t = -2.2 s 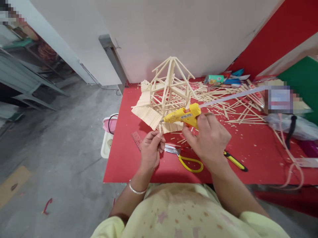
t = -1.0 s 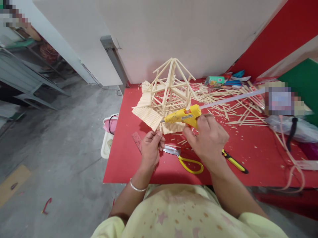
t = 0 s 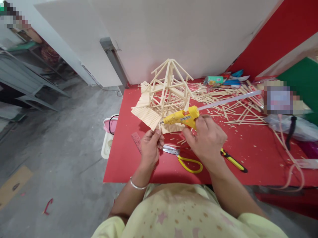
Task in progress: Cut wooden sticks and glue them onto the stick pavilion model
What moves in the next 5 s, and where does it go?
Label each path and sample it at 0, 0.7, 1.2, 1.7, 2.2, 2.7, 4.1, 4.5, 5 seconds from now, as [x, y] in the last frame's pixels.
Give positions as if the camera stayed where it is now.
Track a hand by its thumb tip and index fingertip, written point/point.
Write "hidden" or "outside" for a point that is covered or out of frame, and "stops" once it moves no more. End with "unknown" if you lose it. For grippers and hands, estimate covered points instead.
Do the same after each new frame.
yellow hot glue gun: [187, 117] [189, 125] [189, 122] [192, 123] [187, 119] [187, 119] stops
left hand: [161, 130]/[159, 134] [161, 131]/[159, 133] [161, 131]/[158, 133] [161, 130]/[158, 133] [163, 133]/[159, 131] stops
right hand: [189, 126]/[194, 118] [193, 134]/[196, 126] [190, 131]/[196, 124] [188, 131]/[198, 125] [184, 127]/[193, 121] [183, 127]/[193, 120] [184, 125]/[193, 118] stops

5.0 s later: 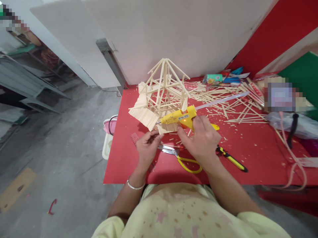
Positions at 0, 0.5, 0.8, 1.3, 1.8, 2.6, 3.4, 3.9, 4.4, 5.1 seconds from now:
yellow hot glue gun: [184, 117] [185, 116] [185, 117] [185, 117] [184, 117] [184, 116] [237, 134] [241, 138] [246, 144] [246, 144]
left hand: [163, 135]/[161, 132] [164, 136]/[160, 132] [162, 135]/[160, 136] [161, 133]/[161, 138] [162, 135]/[160, 137] [162, 134]/[160, 136] [161, 134]/[159, 136] [168, 146]/[167, 145] [169, 145]/[172, 144] [164, 145]/[167, 145]
right hand: [181, 126]/[191, 117] [181, 126]/[191, 117] [181, 125]/[191, 116] [181, 125]/[191, 116] [182, 125]/[191, 116] [182, 126]/[191, 117] [231, 144]/[245, 145] unknown

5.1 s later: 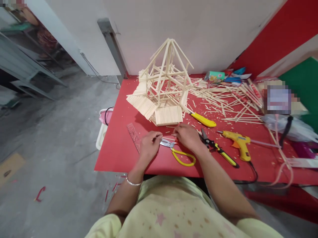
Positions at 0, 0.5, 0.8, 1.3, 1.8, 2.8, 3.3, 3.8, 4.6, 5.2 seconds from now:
short wooden stick piece: [174, 135] [172, 143] [169, 140] [159, 128] [153, 123] [154, 118] [154, 117] [155, 117] hidden hidden
left hand: [160, 136]/[163, 136] [171, 145]/[173, 145] [166, 143]/[168, 145] [157, 132]/[161, 135] [153, 129]/[157, 135] [155, 119]/[151, 124] [155, 117]/[150, 124] [156, 117]/[151, 124] [174, 140]/[173, 143] [172, 137]/[172, 137]
right hand: [174, 133]/[176, 134] [174, 142]/[172, 145] [172, 142]/[170, 138] [163, 137]/[162, 126] [158, 135]/[152, 127] [159, 131]/[156, 125] [159, 127]/[159, 122] [160, 127]/[157, 121] [187, 142]/[184, 139] [187, 126]/[187, 126]

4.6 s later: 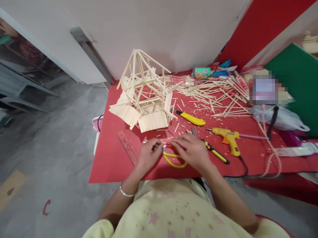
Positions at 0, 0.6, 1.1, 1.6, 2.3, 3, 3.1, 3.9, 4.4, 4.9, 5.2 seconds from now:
black and yellow snips: [207, 145] [207, 145] [207, 145] [207, 145] [200, 149] [190, 160] [188, 163] [176, 157] [176, 155] [176, 155] [180, 164]
short wooden stick piece: hidden [174, 123] [173, 145] [152, 146] [147, 140] [138, 130] [138, 130] [139, 128] [139, 128] [140, 129] [146, 138]
left hand: [163, 145]/[163, 148] [162, 142]/[162, 140] [173, 148]/[176, 148] [154, 152]/[155, 155] [147, 145]/[149, 148] [141, 137]/[140, 140] [141, 136]/[140, 139] [142, 133]/[141, 137] [142, 133]/[141, 136] [143, 134]/[141, 136] [149, 145]/[148, 146]
right hand: [176, 145]/[173, 142] [177, 127]/[177, 127] [176, 146]/[174, 148] [163, 153]/[158, 145] [201, 161]/[209, 145] unknown

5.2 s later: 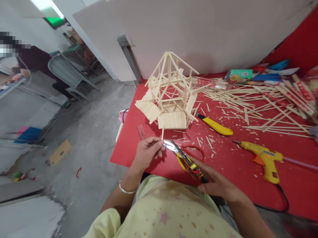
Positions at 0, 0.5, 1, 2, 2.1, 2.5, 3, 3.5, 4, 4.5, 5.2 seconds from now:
black and yellow snips: [192, 167] [189, 166] [192, 165] [222, 170] [215, 176] [198, 168] [209, 169] [210, 170] [210, 169] [219, 163] [217, 157]
short wooden stick piece: [162, 134] [176, 149] [179, 151] [182, 149] [183, 148] [184, 156] [199, 152] [200, 151] [199, 155] [188, 152] [170, 143]
left hand: [163, 141]/[162, 142] [177, 153]/[177, 155] [179, 155]/[178, 156] [184, 153]/[183, 153] [186, 154]/[185, 153] [187, 158]/[186, 158] [196, 154]/[197, 159] [198, 154]/[196, 160] [200, 156]/[200, 162] [190, 150]/[191, 151] [171, 143]/[169, 142]
right hand: [196, 187]/[185, 156] [199, 185]/[192, 154] [201, 182]/[196, 153] [216, 186]/[214, 156] [213, 194]/[205, 161] [206, 187]/[196, 155] [209, 182]/[201, 156] [212, 184]/[200, 157] [213, 183]/[203, 159] [222, 174]/[222, 155] [190, 159]/[183, 147]

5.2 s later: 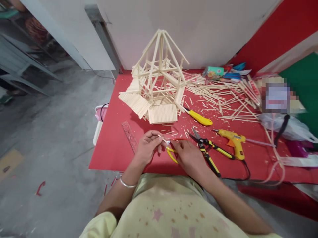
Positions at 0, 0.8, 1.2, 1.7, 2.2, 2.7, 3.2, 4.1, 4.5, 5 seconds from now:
scissors with red and yellow handles: [168, 145] [175, 151] [176, 152] [179, 154] [184, 157] [188, 154] [184, 150] [168, 151] [168, 158] [167, 161]
short wooden stick piece: [162, 138] [160, 137] [160, 139] [164, 141] [168, 145] [170, 149] [163, 145] [161, 146] [160, 151] [154, 150]
left hand: [163, 138]/[160, 137] [157, 139]/[154, 137] [159, 140]/[156, 138] [164, 144]/[159, 142] [166, 146]/[162, 145] [167, 147]/[163, 144] [164, 144]/[164, 145] [161, 144]/[160, 145] [161, 150]/[158, 151] [157, 154]/[155, 156]
right hand: [179, 151]/[172, 141] [175, 157]/[175, 140] [174, 158]/[175, 140] [175, 161]/[176, 146] [179, 162]/[180, 151] [175, 154]/[179, 141] [175, 153]/[180, 138] [166, 157]/[167, 143] [166, 164]/[165, 154] [166, 166]/[169, 159]

